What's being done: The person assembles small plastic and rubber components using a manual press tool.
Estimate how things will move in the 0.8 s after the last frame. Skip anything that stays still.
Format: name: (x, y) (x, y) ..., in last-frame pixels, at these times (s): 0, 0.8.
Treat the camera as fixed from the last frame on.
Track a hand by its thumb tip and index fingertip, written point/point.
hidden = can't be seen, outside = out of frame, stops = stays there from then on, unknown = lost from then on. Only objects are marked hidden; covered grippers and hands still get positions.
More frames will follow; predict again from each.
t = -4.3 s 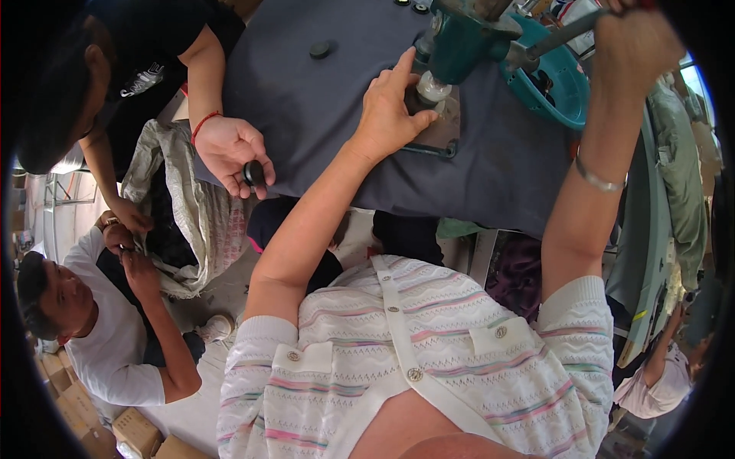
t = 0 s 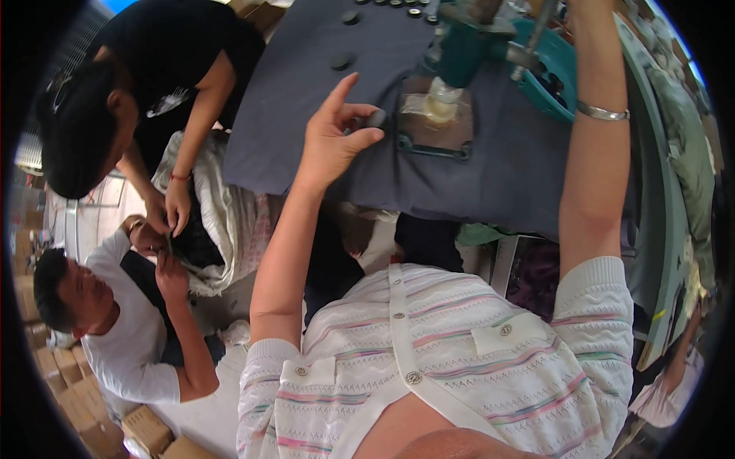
round black plastic cap: (374, 118) (429, 107)
left hand: (381, 134)/(356, 78) (441, 124)/(419, 58)

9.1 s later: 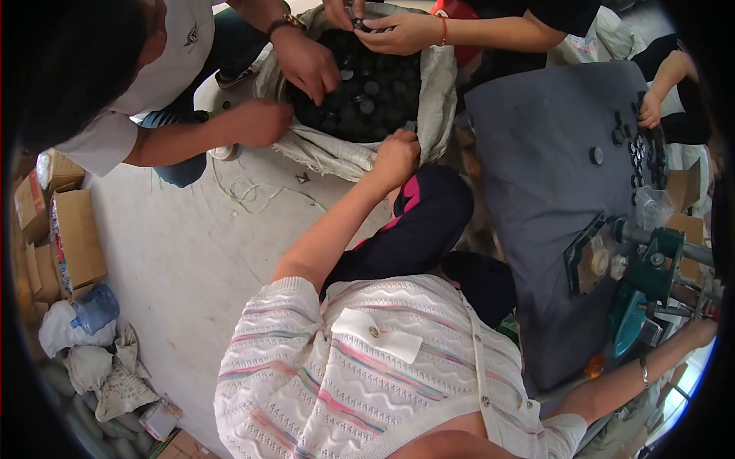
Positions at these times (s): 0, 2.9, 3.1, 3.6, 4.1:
left hand: (416, 154)/(416, 152) (355, 132)/(343, 123) (359, 112)/(341, 105) (395, 101)/(380, 83) (464, 209)/(465, 179)

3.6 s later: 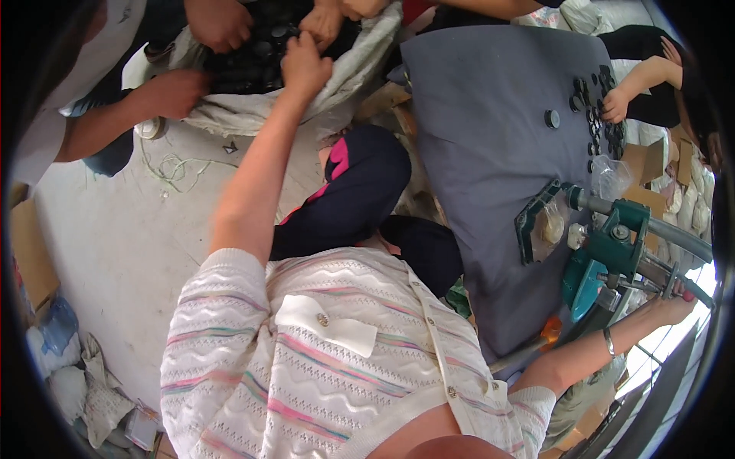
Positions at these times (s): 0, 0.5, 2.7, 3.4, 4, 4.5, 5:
metal press lever with red grip: (678, 283) (671, 279) stops
small black plastic part: hidden hidden (256, 25) (270, 14) hidden hidden hidden
left hand: (323, 58)/(308, 39) (398, 171)/(398, 138) (240, 28)/(256, 14) (252, 23)/(262, 15) (287, 87)/(288, 81) (297, 102)/(300, 94) (298, 104)/(301, 97)

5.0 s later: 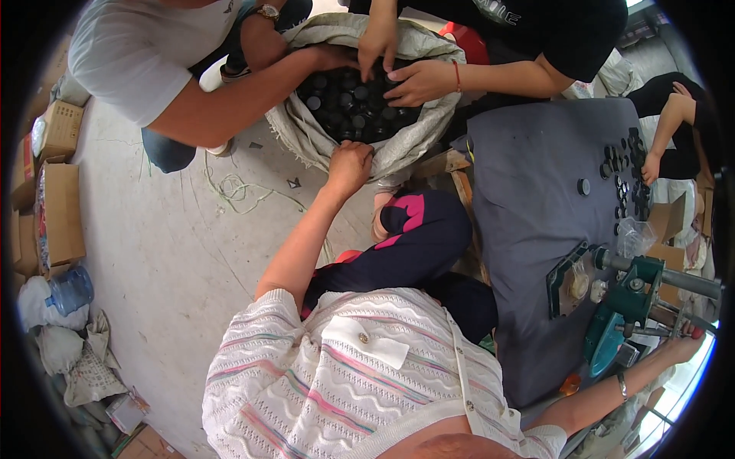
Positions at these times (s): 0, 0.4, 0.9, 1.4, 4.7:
left hand: (367, 156)/(370, 150) (369, 156)/(373, 149) (373, 163)/(372, 161) (377, 173)/(373, 175) (479, 237)/(487, 225)
right hand: (702, 327)/(696, 322) (701, 325)/(697, 321) (702, 327)/(697, 322) (700, 331)/(696, 324) (705, 306)/(703, 292)

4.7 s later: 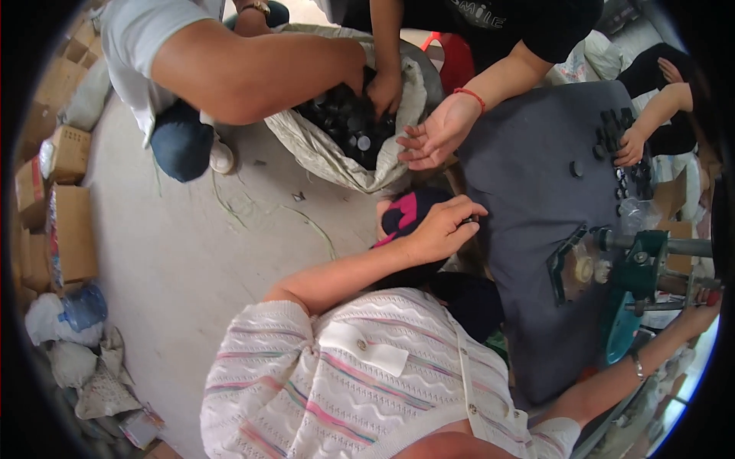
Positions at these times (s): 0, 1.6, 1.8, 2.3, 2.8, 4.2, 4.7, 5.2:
metal press lever with red grip: (694, 297) (701, 309) (701, 310) (701, 311) (699, 309) hidden hidden hidden
round black plastic cap: (471, 219) hidden hidden hidden hidden (548, 203) (581, 256) (582, 269)
left hand: (476, 227)/(483, 216) (482, 232)/(492, 218) (480, 232)/(490, 217) (479, 232)/(490, 216) (479, 232)/(489, 215) (539, 199)/(555, 186) (572, 258)/(599, 242) (579, 276)/(605, 255)

